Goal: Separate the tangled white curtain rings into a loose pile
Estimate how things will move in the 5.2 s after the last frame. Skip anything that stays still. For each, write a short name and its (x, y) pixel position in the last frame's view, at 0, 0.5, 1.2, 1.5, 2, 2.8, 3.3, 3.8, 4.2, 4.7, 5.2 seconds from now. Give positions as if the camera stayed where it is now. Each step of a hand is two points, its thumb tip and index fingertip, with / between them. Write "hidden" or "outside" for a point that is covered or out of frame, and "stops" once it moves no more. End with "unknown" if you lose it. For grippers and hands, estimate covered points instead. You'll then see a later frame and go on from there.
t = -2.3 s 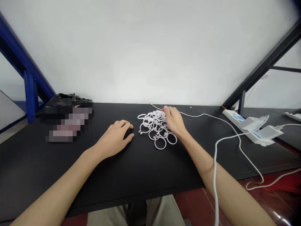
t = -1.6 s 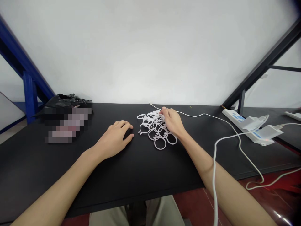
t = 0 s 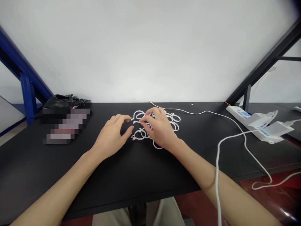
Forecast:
tangled bunch of white curtain rings: (159, 124) (166, 120) stops
white plastic curtain ring: (140, 122) (139, 125) (138, 130) (138, 130) (137, 121) (112, 109) stops
white plastic curtain ring: (139, 115) (139, 115) (139, 115) (139, 115) (139, 115) (139, 115) (138, 120) (137, 121) (129, 116) (119, 115) (108, 114)
white plastic curtain ring: (139, 134) (139, 134) (139, 134) (139, 134) (139, 134) (139, 134) (139, 134) (139, 134) (139, 134) (139, 130) (141, 120)
left hand: (132, 126)/(131, 121) (134, 127)/(135, 126) (132, 129)/(135, 132) (131, 129)/(135, 133) (130, 124)/(129, 126) (114, 110)/(113, 106) (139, 126)/(140, 115) (140, 125)/(140, 116) (132, 119)/(130, 111) (123, 115)/(125, 106) (143, 125)/(144, 115)
right hand: (143, 121)/(141, 121) (136, 129)/(135, 117) (136, 133)/(138, 132) (136, 134)/(138, 132) (135, 130)/(140, 116) (140, 124)/(140, 120) (143, 120)/(138, 118) (144, 118)/(139, 118) (141, 123)/(139, 116) (137, 128)/(135, 128) (144, 118)/(143, 117)

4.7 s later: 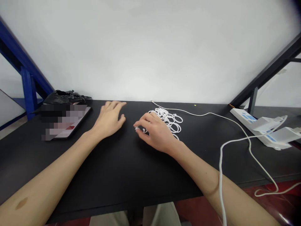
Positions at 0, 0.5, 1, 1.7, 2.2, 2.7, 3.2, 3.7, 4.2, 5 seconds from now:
white plastic curtain ring: (120, 114) (109, 113) stops
white plastic curtain ring: (140, 130) (142, 120) (139, 120) (119, 108) (116, 110) stops
white plastic curtain ring: hidden (147, 134) (147, 134) (147, 134) (145, 134) (138, 114) (137, 123) (136, 121) (137, 121) (103, 108)
left hand: (124, 114)/(126, 104) (144, 125)/(146, 114) (142, 125)/(143, 116) (122, 111)/(118, 102) (120, 110)/(117, 103) (142, 114)/(143, 108) (143, 125)/(146, 118) (147, 125)/(142, 116) (145, 124)/(143, 115) (110, 109)/(103, 107)
right hand: (138, 128)/(135, 127) (146, 118)/(144, 116) (147, 119)/(144, 118) (139, 132)/(141, 126) (143, 134)/(143, 137) (145, 117)/(144, 117) (145, 120)/(142, 120) (147, 118)/(141, 117) (148, 118)/(142, 117) (145, 128)/(145, 123)

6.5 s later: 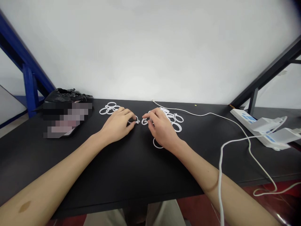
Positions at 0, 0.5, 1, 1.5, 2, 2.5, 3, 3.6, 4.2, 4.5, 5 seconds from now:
white plastic curtain ring: (146, 121) (141, 120) (141, 121) (140, 120) (140, 120) (140, 124) (141, 124) (131, 115) (112, 112) (110, 113) (106, 115)
left hand: (135, 122)/(136, 121) (144, 125)/(142, 117) (144, 126)/(140, 119) (143, 125)/(142, 116) (144, 125)/(142, 119) (147, 129)/(138, 125) (146, 127)/(138, 127) (136, 115)/(131, 115) (115, 116)/(112, 112) (111, 114)/(112, 106) (141, 129)/(141, 124)
right hand: (152, 120)/(143, 118) (148, 120)/(142, 116) (148, 120)/(143, 120) (147, 121)/(142, 119) (146, 121)/(142, 118) (147, 120)/(142, 118) (148, 121)/(142, 118) (148, 120)/(147, 115) (141, 125)/(137, 120) (140, 126)/(136, 122) (144, 123)/(139, 123)

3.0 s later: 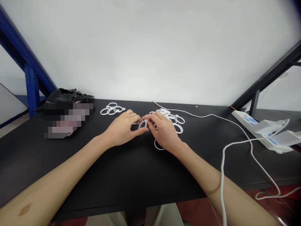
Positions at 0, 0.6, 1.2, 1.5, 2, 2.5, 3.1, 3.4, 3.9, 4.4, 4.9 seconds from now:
white plastic curtain ring: (134, 122) (134, 122) (134, 122) (135, 122) (138, 126) (138, 123) (138, 123) (140, 121) (141, 124) (120, 107) (121, 110)
white plastic curtain ring: (143, 126) (133, 116) (114, 113) (111, 114) (107, 116) stops
left hand: (147, 128)/(139, 128) (137, 116)/(132, 116) (116, 116)/(113, 113) (112, 115)/(113, 106) (142, 130)/(142, 124) (145, 129)/(141, 121) (145, 129)/(141, 121) (144, 126)/(143, 118) (146, 130)/(137, 124) (122, 110)/(120, 102) (126, 114)/(125, 103)
right hand: (149, 122)/(143, 119) (150, 121)/(148, 116) (142, 126)/(138, 120) (141, 127)/(137, 123) (145, 124)/(140, 124) (147, 122)/(142, 120) (147, 121)/(143, 120) (149, 120)/(144, 119) (147, 120)/(143, 118) (151, 122)/(151, 117) (152, 121)/(150, 123)

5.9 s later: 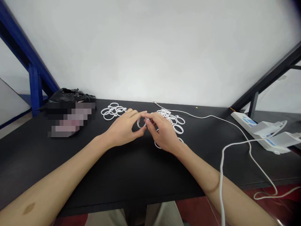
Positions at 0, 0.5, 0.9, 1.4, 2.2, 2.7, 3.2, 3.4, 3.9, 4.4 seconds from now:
white plastic curtain ring: (142, 122) (142, 121) (142, 121) (122, 109) hidden hidden hidden hidden hidden hidden
white plastic curtain ring: hidden hidden hidden (154, 116) (150, 118) (142, 122) (140, 123) (140, 122) (129, 114) (126, 114)
left hand: (145, 126)/(147, 114) (146, 126)/(146, 117) (145, 126)/(145, 117) (125, 112)/(123, 104) (134, 120)/(136, 109) (144, 128)/(146, 118) (141, 129)/(144, 120) (140, 129)/(145, 120) (131, 118)/(132, 109) (126, 116)/(127, 105)
right hand: (148, 122)/(142, 117) (150, 121)/(145, 120) (149, 121)/(143, 119) (152, 122)/(153, 116) (149, 121)/(148, 121) (148, 120)/(144, 117) (147, 122)/(144, 121) (146, 123)/(143, 123) (151, 121)/(149, 120) (155, 122)/(157, 116)

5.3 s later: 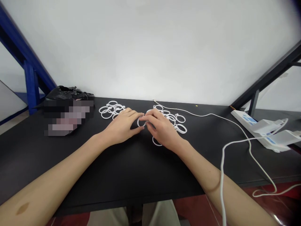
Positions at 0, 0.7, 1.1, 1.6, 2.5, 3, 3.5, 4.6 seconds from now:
white plastic curtain ring: (142, 122) (143, 124) (143, 124) (135, 116) (118, 110) hidden hidden hidden
white plastic curtain ring: hidden hidden hidden hidden (154, 119) (144, 122) (139, 116) (142, 121)
left hand: (144, 127)/(144, 120) (145, 129)/(146, 119) (144, 128)/(146, 122) (137, 121)/(139, 110) (114, 114)/(121, 105) (139, 121)/(139, 121) (139, 122)/(137, 122) (145, 125)/(143, 123)
right hand: (148, 122)/(139, 121) (144, 123)/(146, 125) (142, 124)/(142, 123) (147, 118)/(146, 115) (151, 121)/(149, 121) (145, 123)/(144, 122) (150, 123)/(148, 117) (146, 118)/(145, 120)

